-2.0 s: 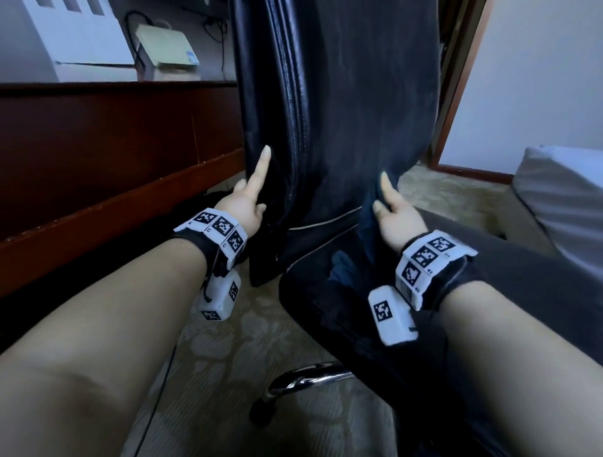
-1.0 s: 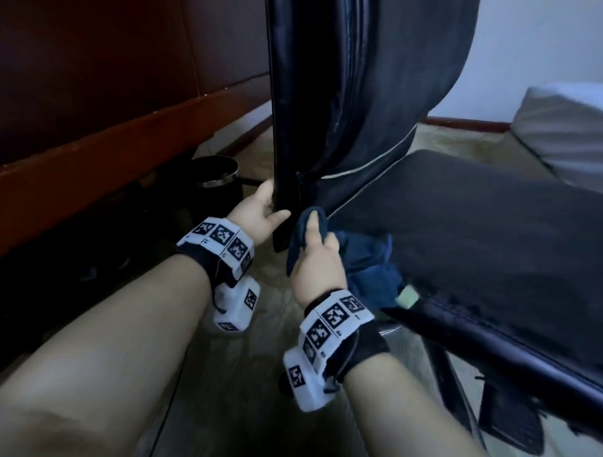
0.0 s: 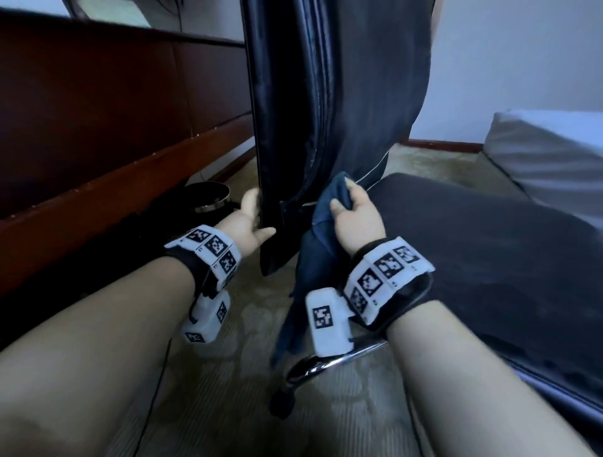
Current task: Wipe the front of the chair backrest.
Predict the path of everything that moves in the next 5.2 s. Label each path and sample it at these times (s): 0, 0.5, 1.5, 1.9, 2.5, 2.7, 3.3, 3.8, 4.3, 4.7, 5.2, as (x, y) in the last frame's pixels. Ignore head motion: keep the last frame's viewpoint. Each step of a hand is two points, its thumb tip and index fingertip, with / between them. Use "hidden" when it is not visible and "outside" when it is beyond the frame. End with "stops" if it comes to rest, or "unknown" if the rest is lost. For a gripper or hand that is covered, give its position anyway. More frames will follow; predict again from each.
dark blue cleaning cloth: (316, 254) (364, 169) (360, 203) (354, 212) (429, 208) (481, 213) (527, 187) (461, 205) (462, 226) (457, 230) (455, 229)
black leather office chair: (386, 188) (400, 177) (360, 173) (365, 172) (393, 175) (412, 172) (453, 167) (452, 153) (444, 160) (439, 162) (450, 157)
left hand: (274, 229)/(259, 187) (313, 199)/(281, 126) (278, 184)/(276, 121) (279, 184)/(276, 120) (297, 166)/(290, 113) (330, 174)/(314, 129) (389, 189)/(381, 170) (381, 191)/(374, 167) (395, 213)/(391, 190) stops
right hand: (332, 199)/(341, 175) (381, 178)/(343, 155) (354, 195)/(334, 183) (338, 192)/(311, 188) (425, 163)/(390, 153) (462, 149)/(424, 138) (515, 135)/(471, 116) (450, 168)/(416, 153) (419, 178)/(398, 167) (428, 172)/(428, 172) (444, 172)/(444, 173)

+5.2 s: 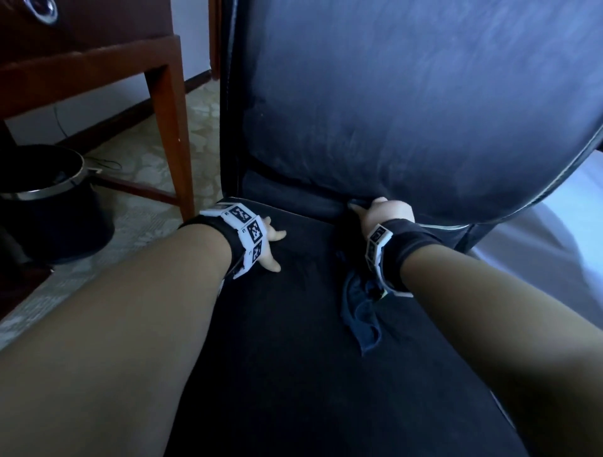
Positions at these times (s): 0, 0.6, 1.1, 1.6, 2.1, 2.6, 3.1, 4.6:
dark blue cleaning cloth: (356, 292) (364, 293) (370, 294) (407, 294) (435, 301) (420, 301) (405, 301) (491, 326)
black leather office chair: (363, 198) (367, 214) (368, 222) (381, 226) stops
left hand: (278, 270)/(284, 228) (336, 306)/(356, 262) (360, 310)/(372, 274) (398, 303)/(404, 260) (417, 300)/(407, 272) unknown
right hand: (355, 212)/(358, 208) (373, 224)/(366, 197) (388, 231)/(379, 214) (436, 233)/(440, 236) (487, 266)/(481, 232) unknown

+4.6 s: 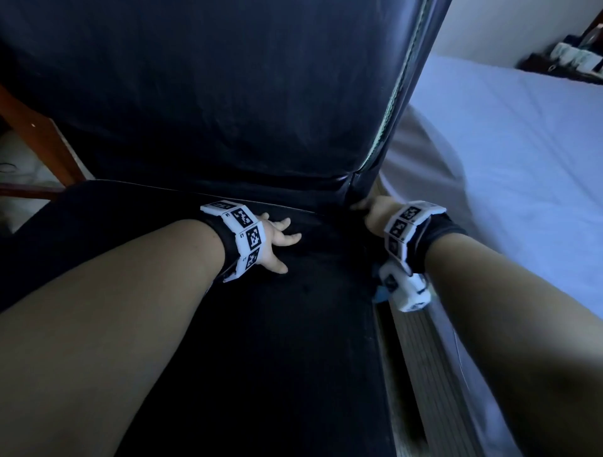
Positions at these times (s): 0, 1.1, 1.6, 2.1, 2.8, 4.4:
dark blue cleaning cloth: (375, 269) hidden hidden (275, 219) (306, 223) (243, 208)
black leather office chair: (240, 188) hidden hidden (230, 177) (238, 178) (211, 173)

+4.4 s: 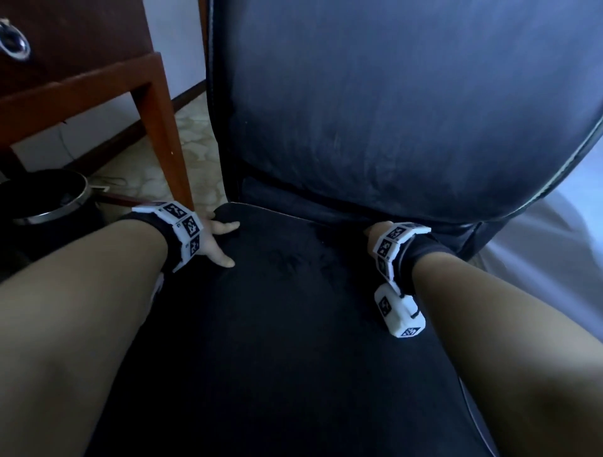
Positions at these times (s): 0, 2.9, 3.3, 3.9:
dark blue cleaning cloth: (360, 240) hidden (162, 262) (144, 265)
black leather office chair: (344, 207) (204, 231) (211, 221) (207, 216)
left hand: (232, 263)/(239, 220) (100, 360)/(125, 306) (126, 346)/(134, 292) (147, 333)/(149, 286)

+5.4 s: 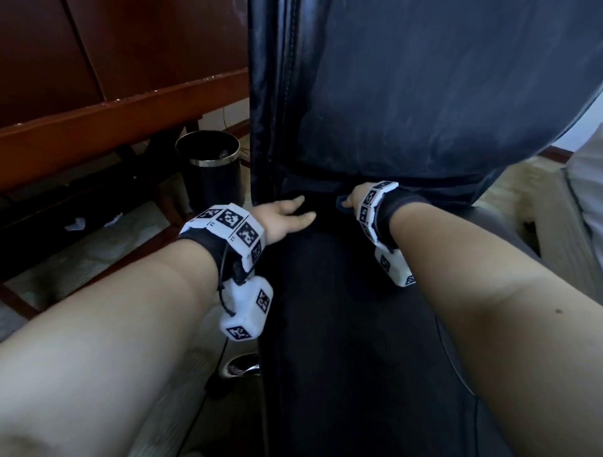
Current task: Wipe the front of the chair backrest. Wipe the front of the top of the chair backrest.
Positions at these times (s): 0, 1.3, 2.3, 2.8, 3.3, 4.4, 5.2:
dark blue cleaning cloth: (343, 204) (403, 216) outside outside outside outside outside
black leather office chair: (386, 188) (388, 193) (442, 147) (442, 147) (442, 147) (487, 149) (468, 147)
left hand: (316, 216)/(306, 197) (343, 282)/(348, 227) (455, 94)/outside outside outside outside outside
right hand: (366, 232)/(348, 206) (417, 237)/(393, 217) outside outside outside outside outside

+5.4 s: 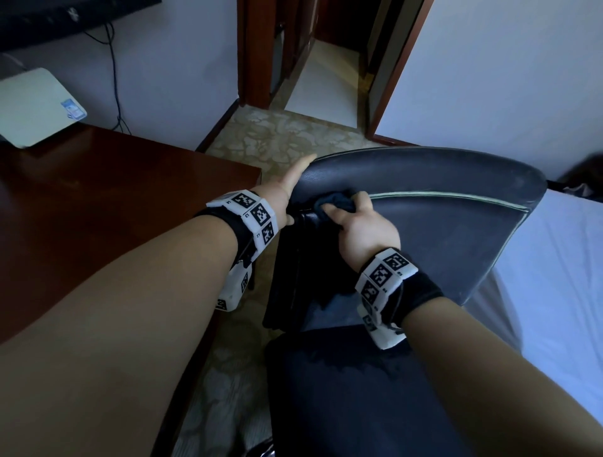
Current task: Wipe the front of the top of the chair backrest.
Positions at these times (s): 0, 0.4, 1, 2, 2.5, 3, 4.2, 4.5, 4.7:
dark blue cleaning cloth: (330, 240) (304, 252) (327, 283) (316, 205) (349, 236) (406, 231) (398, 228) (444, 242) (449, 222)
black leather office chair: (377, 292) (373, 295) (367, 298) (365, 302) (361, 297) (363, 286) (355, 283) (355, 286) (350, 283)
left hand: (291, 221)/(312, 152) (285, 228)/(306, 155) (279, 234)/(293, 157) (282, 230)/(283, 186) (315, 216)/(324, 144) (332, 221)/(340, 146) (350, 219)/(342, 142) (380, 223)/(391, 141) (376, 222)/(387, 141)
right hand: (331, 217)/(325, 202) (308, 235)/(289, 211) (320, 220)/(333, 208) (311, 182)/(304, 161) (348, 221)/(337, 199) (390, 207)/(402, 197) (399, 197)/(402, 195) (456, 197)/(454, 191) (452, 193)/(452, 185)

